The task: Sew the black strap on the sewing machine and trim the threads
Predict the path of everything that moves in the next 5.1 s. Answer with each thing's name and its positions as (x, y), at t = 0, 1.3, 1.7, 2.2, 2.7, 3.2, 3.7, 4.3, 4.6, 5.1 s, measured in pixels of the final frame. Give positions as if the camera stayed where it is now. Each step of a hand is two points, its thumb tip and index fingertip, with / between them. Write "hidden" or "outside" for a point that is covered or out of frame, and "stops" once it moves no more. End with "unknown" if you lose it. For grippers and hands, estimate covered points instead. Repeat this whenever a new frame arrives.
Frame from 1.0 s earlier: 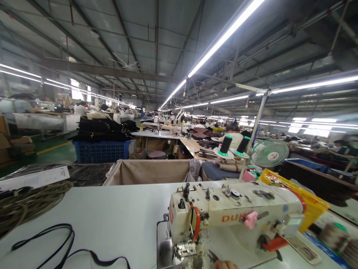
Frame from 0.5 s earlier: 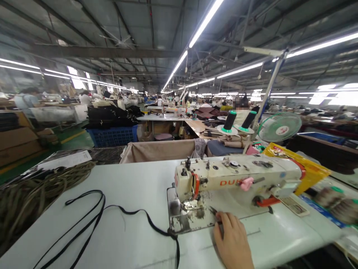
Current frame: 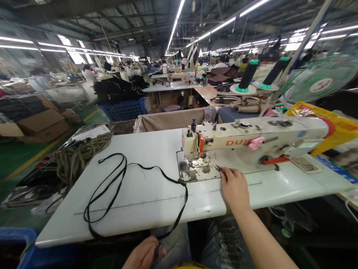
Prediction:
small metal thread snips: (220, 170) (204, 212) (201, 212) (192, 216) (192, 214) (191, 214) (191, 214) (191, 214) (191, 213) (192, 211)
metal bobbin case with bobbin: (157, 251) (181, 208) (182, 210) (182, 209) (182, 208) (182, 208) (182, 208) (183, 208) (184, 205) (186, 200)
left hand: (156, 240)/(166, 252) (182, 213)/(185, 202) (183, 209)/(183, 203) (182, 208)/(183, 205) (182, 207)/(183, 204) (182, 208)/(183, 205) (182, 208)/(183, 205) (183, 208)/(182, 205) (185, 205)/(183, 202) (189, 205)/(183, 197)
right hand: (224, 172)/(223, 168) (201, 210)/(198, 213) (201, 212)/(195, 212) (202, 216)/(193, 212) stops

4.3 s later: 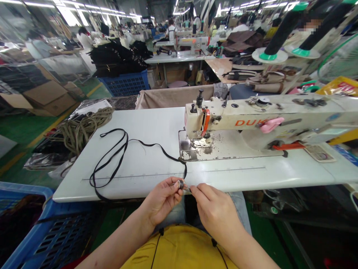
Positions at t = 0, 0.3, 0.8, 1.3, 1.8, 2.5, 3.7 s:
small metal thread snips: (189, 189) (190, 188) (192, 186) (193, 185) (193, 184) (211, 179) (210, 183)
metal bobbin case with bobbin: (181, 184) (182, 182) (184, 178) (185, 176) (185, 176) (186, 178) (186, 197)
left hand: (181, 184)/(181, 181) (183, 182)/(182, 179) (188, 182)/(182, 174) (190, 180)/(182, 173) (190, 179)/(180, 172) (186, 177)/(186, 174) (184, 199)/(191, 191)
right hand: (199, 194)/(190, 190) (200, 195)/(191, 189) (201, 193)/(192, 189) (202, 192)/(192, 190) (201, 192)/(192, 195) (210, 184)/(205, 180) (196, 183)/(200, 189)

